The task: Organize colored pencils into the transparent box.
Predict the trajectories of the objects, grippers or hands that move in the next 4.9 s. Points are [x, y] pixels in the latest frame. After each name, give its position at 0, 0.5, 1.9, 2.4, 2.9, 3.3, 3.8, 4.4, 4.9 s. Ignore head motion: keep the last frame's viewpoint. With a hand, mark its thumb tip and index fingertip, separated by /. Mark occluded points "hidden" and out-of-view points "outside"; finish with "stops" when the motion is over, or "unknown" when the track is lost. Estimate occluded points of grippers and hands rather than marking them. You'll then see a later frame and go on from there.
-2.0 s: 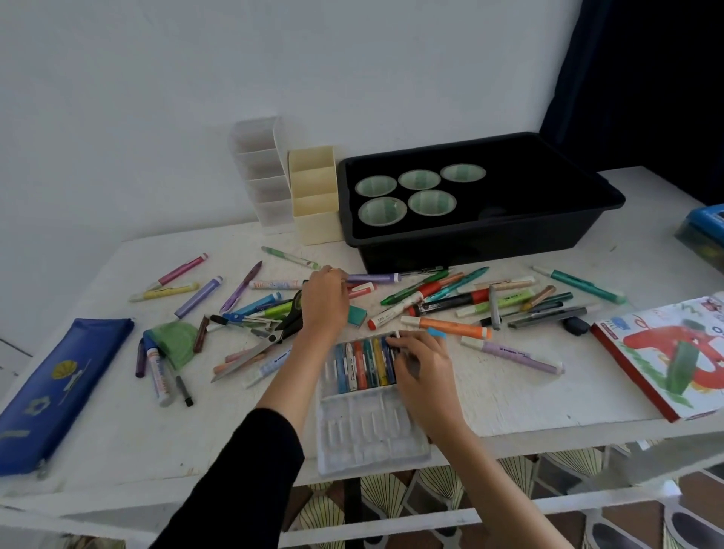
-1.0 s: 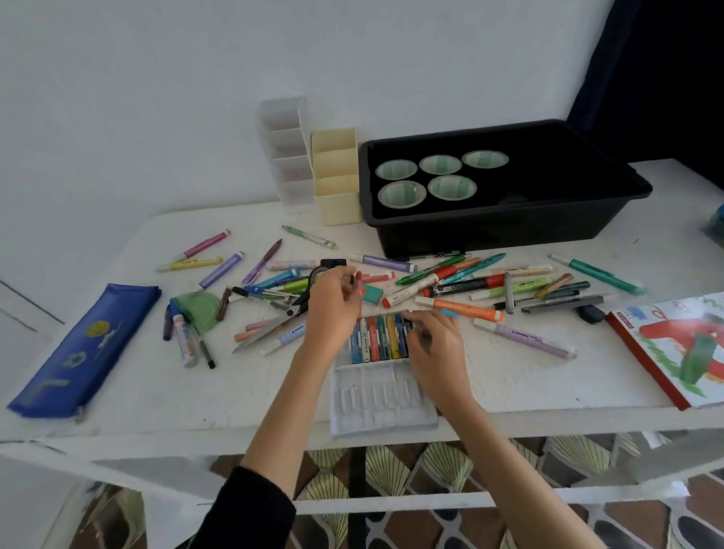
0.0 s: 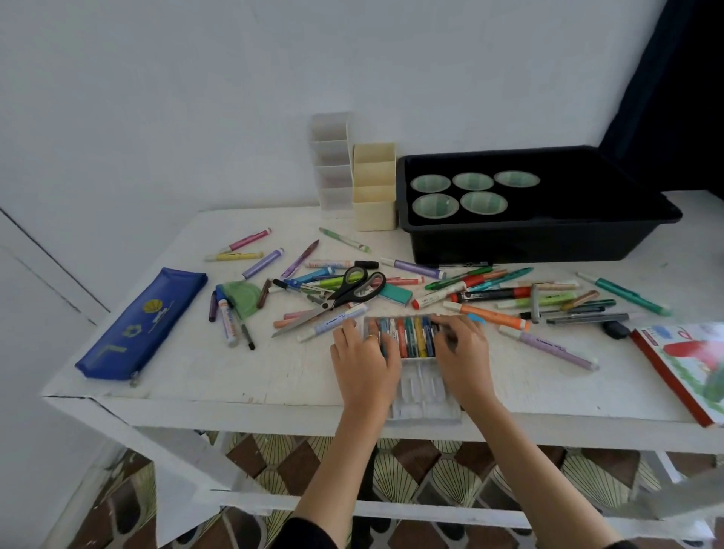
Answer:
peach oil pastel: [284, 323] [284, 323] [301, 323] [307, 309] [367, 337] [368, 341] [372, 322] stops
pink oil pastel: [296, 315] [296, 315] [303, 301] [363, 278] [418, 305] [414, 310] [404, 323] [369, 372] [370, 372]
left hand: [382, 334]/[377, 349] [372, 326]/[360, 309] [293, 319]/[303, 309] [325, 297]/[321, 292] [369, 327]/[364, 324] [364, 334]/[367, 324] [369, 323]/[368, 311] [368, 323]/[365, 314] [358, 318]/[362, 315]
right hand: [440, 333]/[433, 319] [426, 331]/[421, 312] [307, 308]/[310, 303] [371, 274]/[369, 272] [416, 298]/[410, 300] [413, 303]/[402, 312] [405, 317]/[415, 299] [363, 370]/[367, 347] [373, 342]/[373, 336]

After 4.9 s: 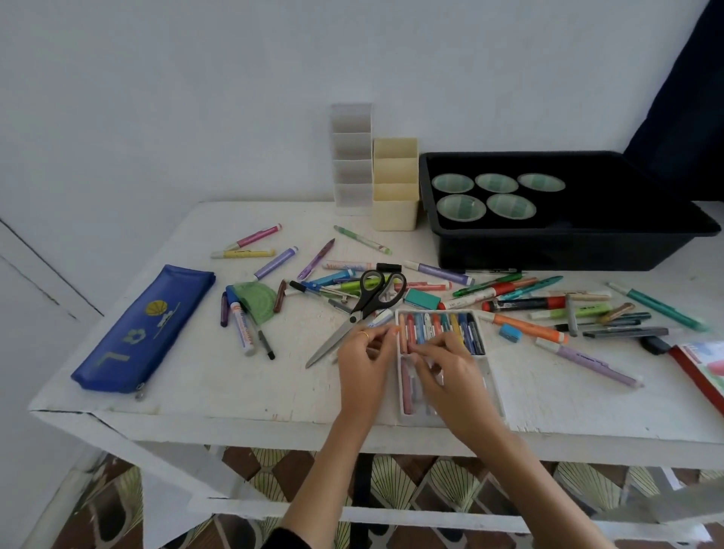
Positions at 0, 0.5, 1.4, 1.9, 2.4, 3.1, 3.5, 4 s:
brown oil pastel: [279, 297] [280, 285] [198, 294] [153, 321] [208, 321] [401, 375] [412, 380] [408, 383]
purple oil pastel: [224, 309] [224, 309] [224, 309] [238, 299] [253, 288] [433, 348] [441, 383] [434, 386]
left hand: [392, 328]/[395, 325] [292, 290]/[286, 283] [198, 293]/[203, 300] [148, 325]/[151, 326] [204, 313]/[195, 304] [402, 364]/[395, 334] [418, 375]/[409, 344] [423, 381]/[413, 355]
right hand: [410, 355]/[407, 348] [332, 298]/[326, 299] [240, 289]/[238, 288] [224, 312]/[222, 297] [244, 298]/[251, 274] [431, 343]/[438, 313] [438, 377]/[442, 345] [429, 394]/[435, 353]

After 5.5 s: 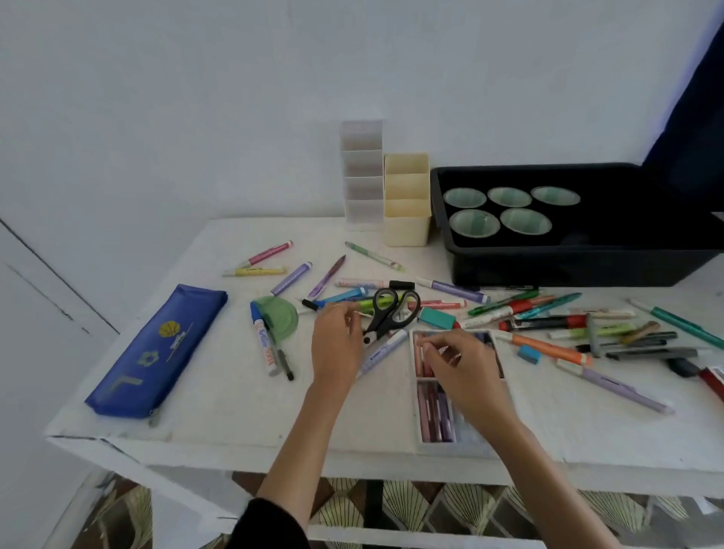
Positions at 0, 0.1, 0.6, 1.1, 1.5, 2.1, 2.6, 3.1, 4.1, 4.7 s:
dark blue oil pastel: hidden hidden hidden [363, 292] [346, 272] [385, 287] [416, 352] [345, 337] [319, 305] [432, 357]
neon yellow highlighter: [368, 304] [368, 304] [368, 304] [364, 306] [365, 304] [418, 306] [457, 363] [386, 357] stops
green oil pastel: hidden hidden hidden [354, 321] [354, 321] [354, 321] [354, 321] [354, 321] [347, 304] [470, 351]
left hand: [352, 312]/[358, 303] [345, 301]/[351, 288] [353, 291]/[353, 292] [355, 288]/[355, 285] [348, 283]/[342, 281] [392, 300]/[390, 298] [423, 367]/[421, 364] [355, 348]/[352, 346] [326, 313]/[318, 307] [438, 368]/[432, 361]
right hand: [426, 343]/[418, 343] [421, 335]/[413, 334] [400, 318]/[393, 315] [369, 299]/[364, 292] [362, 301]/[362, 288] [419, 298]/[416, 294] [454, 343]/[457, 334] [376, 338]/[382, 324] [355, 302]/[357, 298] [470, 354]/[468, 338]

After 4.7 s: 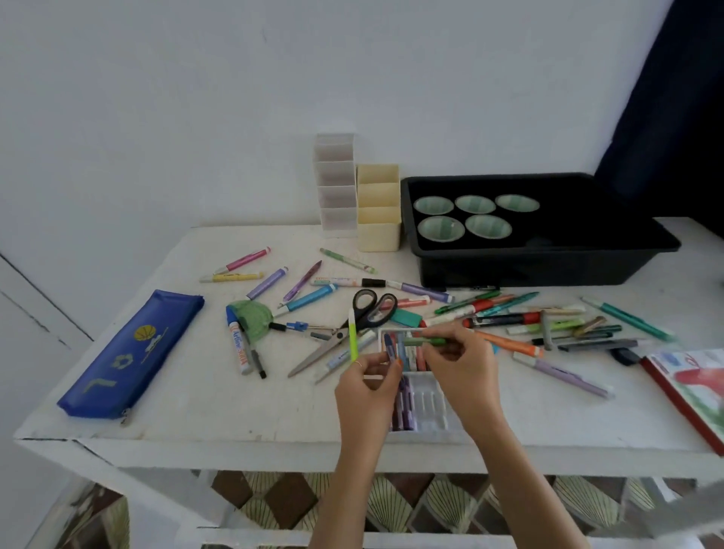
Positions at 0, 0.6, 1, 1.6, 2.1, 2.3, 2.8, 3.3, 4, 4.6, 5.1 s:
dark blue oil pastel: [390, 349] [415, 391] [414, 391] [413, 396] stops
green oil pastel: [424, 342] [444, 381] [449, 384] [428, 397] stops
gray oil pastel: [546, 332] [546, 332] [546, 332] [546, 332] [546, 332] [546, 332] [546, 332] [542, 319] [506, 332] [433, 389] [431, 398]
ochre oil pastel: [588, 327] [588, 327] [588, 327] [588, 327] [588, 327] [588, 327] [588, 327] [564, 325] [526, 321] [461, 391] [444, 395]
left hand: [395, 358]/[391, 352] [422, 392]/[416, 387] [417, 394]/[409, 384] [413, 397]/[411, 368] [418, 374]/[422, 362] [455, 354]/[466, 348] [542, 322]/[549, 322] [547, 322]/[532, 313] [512, 325]/[513, 334] [437, 387]/[430, 356] [427, 392]/[427, 357]
right hand: [425, 345]/[423, 330] [449, 371]/[445, 357] [453, 376]/[458, 354] [427, 402]/[419, 368] [444, 380]/[437, 358] [480, 364]/[467, 348] [594, 329]/[581, 324] [593, 319]/[572, 311] [529, 331]/[525, 299] [460, 392]/[463, 363] [447, 404]/[443, 365]

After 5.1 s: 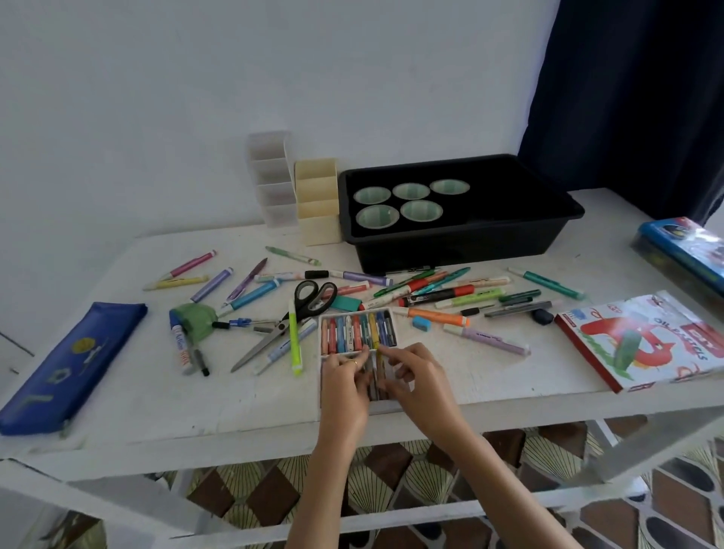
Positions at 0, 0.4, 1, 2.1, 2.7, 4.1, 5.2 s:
orange oil pastel: hidden hidden hidden hidden [439, 274] [376, 360] [384, 376]
dark green oil pastel: [520, 295] [520, 295] [520, 295] [510, 285] [488, 261] [410, 348] [398, 372]
left hand: [364, 370]/[364, 338] [368, 366]/[367, 348] [392, 340]/[394, 325] [451, 271]/[454, 265] [434, 271]/[433, 266] [375, 347]/[362, 333] [391, 370]/[388, 357]
right hand: [382, 379]/[376, 343] [391, 408]/[374, 381] [421, 358]/[404, 345] [520, 286]/[497, 277] [482, 256]/[465, 254] [405, 350]/[410, 336] [396, 378]/[401, 353]

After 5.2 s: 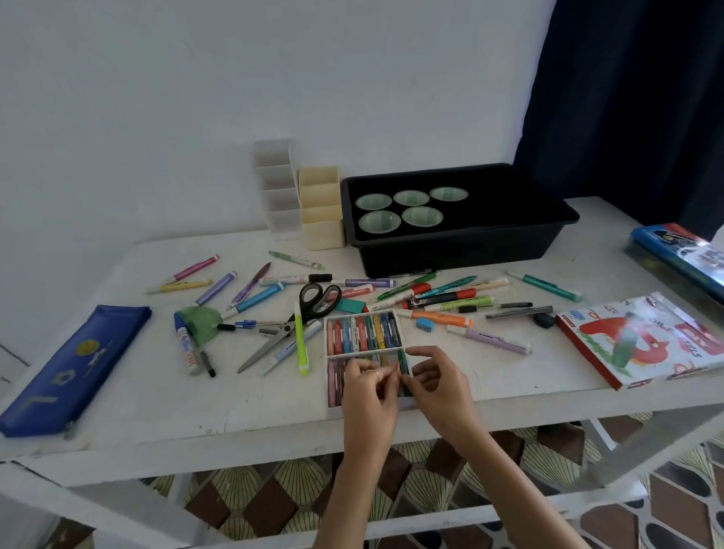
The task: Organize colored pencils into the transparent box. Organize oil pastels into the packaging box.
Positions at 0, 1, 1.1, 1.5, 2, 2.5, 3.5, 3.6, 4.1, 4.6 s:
oil pastels packaging box: [639, 338] [639, 338] [639, 338] [639, 338] [632, 345] [635, 344] [505, 322] [468, 326] [302, 348] [271, 358]
left hand: [397, 369]/[393, 356] [396, 355]/[395, 347] [420, 339]/[417, 333] [557, 296]/[553, 297] [662, 312]/[633, 292] [721, 374]/[647, 295] [587, 347]/[534, 269] [550, 345]/[493, 270] [354, 355]/[307, 293] [312, 367]/[277, 305]
right hand: [402, 377]/[407, 353] [414, 363]/[417, 348] [443, 355]/[439, 346] [586, 312]/[578, 306] [694, 317]/[691, 307] [697, 321]/[695, 315] [556, 289]/[558, 276] [528, 285]/[524, 278] [390, 303]/[379, 303] [376, 310]/[377, 306]

